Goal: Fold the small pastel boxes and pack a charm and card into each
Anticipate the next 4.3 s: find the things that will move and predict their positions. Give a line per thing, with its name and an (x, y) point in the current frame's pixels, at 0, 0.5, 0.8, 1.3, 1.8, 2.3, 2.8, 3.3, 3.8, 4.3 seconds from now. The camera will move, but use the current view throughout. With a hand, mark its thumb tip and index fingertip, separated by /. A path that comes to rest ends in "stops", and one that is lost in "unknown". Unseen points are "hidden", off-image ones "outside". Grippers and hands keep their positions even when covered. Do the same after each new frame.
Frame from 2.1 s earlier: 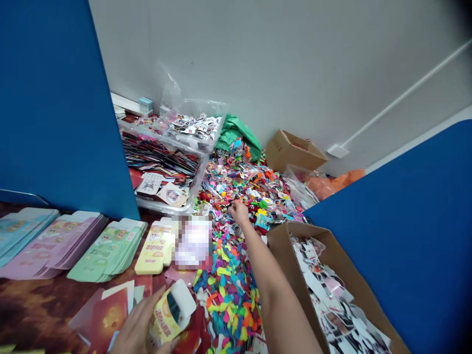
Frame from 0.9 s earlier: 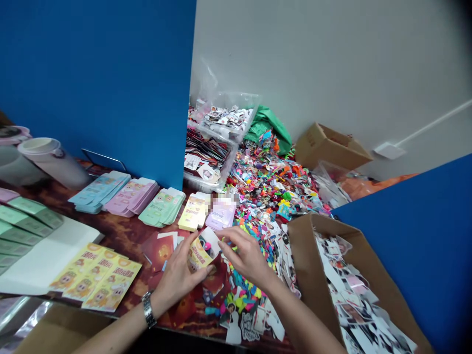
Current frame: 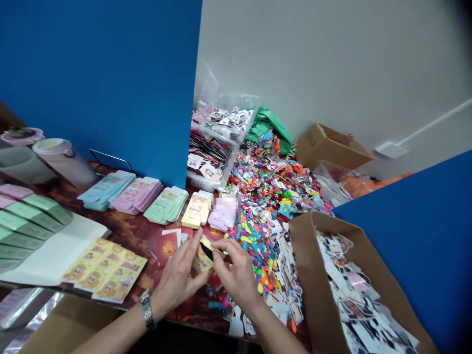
yellow carton box: (204, 256) (200, 258) (192, 263) (187, 263) (191, 264) (156, 269) (146, 274) (135, 279) stops
yellow carton box: hidden hidden hidden hidden hidden (195, 209) (194, 208) (191, 236) (196, 247) (192, 251)
left hand: (206, 263)/(202, 230) (201, 267)/(197, 233) (193, 271)/(189, 236) (186, 273)/(185, 236) (188, 272)/(187, 238) (157, 278)/(156, 251) (168, 253)/(156, 227) (198, 243)/(189, 224) (196, 257)/(197, 232) (193, 256)/(190, 225)
right hand: (217, 254)/(209, 248) (212, 267)/(210, 247) (202, 262)/(202, 242) (196, 269)/(195, 245) (201, 273)/(201, 248) (198, 221)/(197, 204) (200, 202)/(197, 193) (203, 239)/(201, 225) (209, 239)/(202, 233) (202, 258)/(193, 238)

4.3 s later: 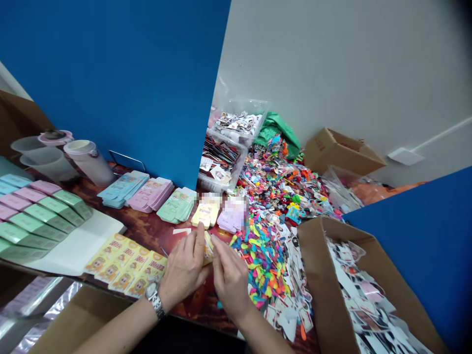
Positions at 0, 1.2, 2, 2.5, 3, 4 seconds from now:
yellow carton box: (206, 249) (196, 247) (209, 258) (213, 259) (223, 261) (223, 257)
red card: hidden (227, 244) (210, 255) (215, 256) (226, 259) hidden
small pink charm: hidden hidden hidden hidden (270, 249) (233, 254)
left hand: (206, 255)/(204, 224) (204, 259)/(193, 233) (214, 270)/(204, 244) (218, 272)/(209, 245) (222, 272)/(219, 241) (223, 267)/(223, 242)
right hand: (216, 256)/(209, 236) (239, 240)/(235, 232) (279, 229)/(278, 224) (279, 226)/(282, 221) (269, 244)/(270, 250) (236, 262)/(231, 260)

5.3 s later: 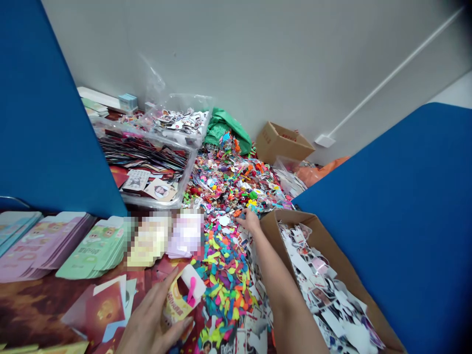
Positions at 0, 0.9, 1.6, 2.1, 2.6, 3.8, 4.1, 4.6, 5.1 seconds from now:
yellow carton box: (182, 296) (175, 278) (170, 281) (170, 278) (158, 293) outside outside outside outside
yellow carton box: hidden hidden hidden hidden hidden hidden (130, 258) (139, 249) (104, 298)
small blue-grey packaged charm: (249, 209) (183, 267) hidden hidden hidden hidden hidden hidden hidden
left hand: (183, 310)/(177, 270) (179, 289)/(171, 258) (174, 291)/(166, 258) (174, 290)/(164, 258) (172, 298)/(158, 261) (148, 339)/(131, 301) outside/(113, 343) outside/(80, 337) (146, 291)/(99, 264)
right hand: (237, 215)/(242, 213) (192, 261)/(189, 259) (217, 216)/(212, 215) (215, 203)/(216, 202) (173, 288)/(164, 277) (156, 352)/(137, 335) (132, 349)/(118, 328) (145, 257)/(147, 221) (133, 269)/(125, 260)

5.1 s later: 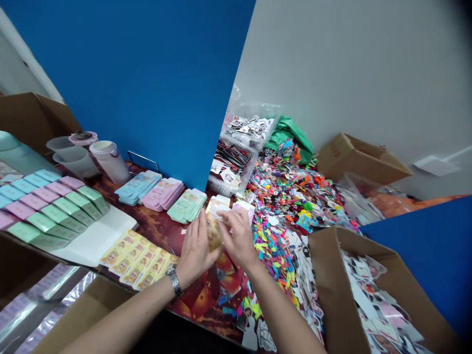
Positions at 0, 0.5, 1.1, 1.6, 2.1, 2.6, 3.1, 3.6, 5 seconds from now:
yellow carton box: (215, 226) (224, 245) (224, 249) (221, 253) (220, 257) (208, 255) (213, 248) (222, 260) (235, 259)
red card: hidden hidden hidden hidden hidden (236, 252) (252, 247) (229, 255) (234, 257)
left hand: (221, 241)/(204, 209) (220, 257)/(223, 230) (214, 261)/(222, 240) (213, 264)/(218, 230) (219, 265)/(220, 228) (216, 266)/(211, 231) (214, 261)/(210, 231) (217, 266)/(218, 243) (226, 269)/(228, 240)
right hand: (221, 221)/(217, 213) (227, 255)/(221, 245) (230, 250)/(228, 237) (228, 248)/(224, 246) (230, 254)/(227, 238) (235, 255)/(239, 242) (267, 252)/(261, 243) (237, 260)/(231, 242) (282, 240)/(279, 238)

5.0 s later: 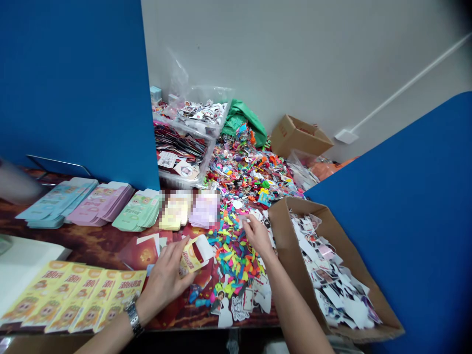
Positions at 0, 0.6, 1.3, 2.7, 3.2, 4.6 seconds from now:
yellow carton box: (194, 256) (194, 258) (197, 257) hidden (195, 250) (187, 240)
red card: (198, 252) (198, 254) hidden hidden (196, 247) (189, 235)
right hand: (242, 221)/(241, 220) (234, 245)/(234, 236) (206, 255)/(199, 251) (237, 189)/(237, 187) (237, 186)/(236, 185) (206, 207)/(207, 203)

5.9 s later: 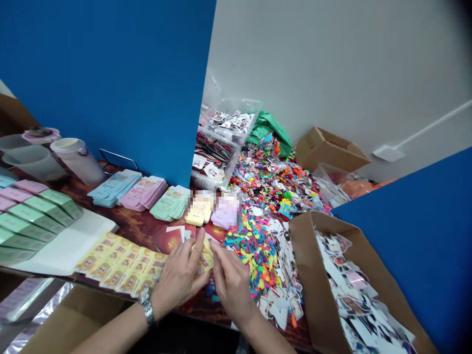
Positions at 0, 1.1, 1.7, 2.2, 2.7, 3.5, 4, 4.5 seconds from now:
yellow carton box: (137, 271) (137, 271) (137, 261) (132, 259) (60, 221) (35, 223) (50, 228) (50, 228)
yellow carton box: (153, 274) (153, 274) (153, 259) (147, 253) (77, 213) (47, 215) (36, 237) (36, 237)
yellow carton box: (206, 255) (158, 280) (160, 258) (154, 249) (90, 206) (65, 208) (50, 226) (34, 245)
yellow carton box: (97, 254) (106, 253) (97, 272) (100, 276) (39, 243) (18, 251) (80, 208) (80, 208)
yellow carton box: (110, 261) (110, 261) (110, 268) (109, 270) (44, 236) (23, 241) (71, 213) (71, 213)
yellow carton box: (123, 266) (123, 266) (124, 265) (121, 265) (52, 228) (31, 232) (61, 219) (61, 219)
left hand: (205, 263)/(204, 231) (109, 250)/(107, 233) (108, 291)/(108, 249) (115, 284)/(116, 256) (33, 251)/(20, 228) (35, 258)/(6, 241) unknown
right hand: (216, 262)/(208, 244) (166, 284)/(167, 259) (163, 282)/(160, 253) (150, 271)/(140, 254) (92, 213)/(91, 195) (75, 228)/(74, 200) (118, 232)/(114, 212) (225, 219)/(227, 199)

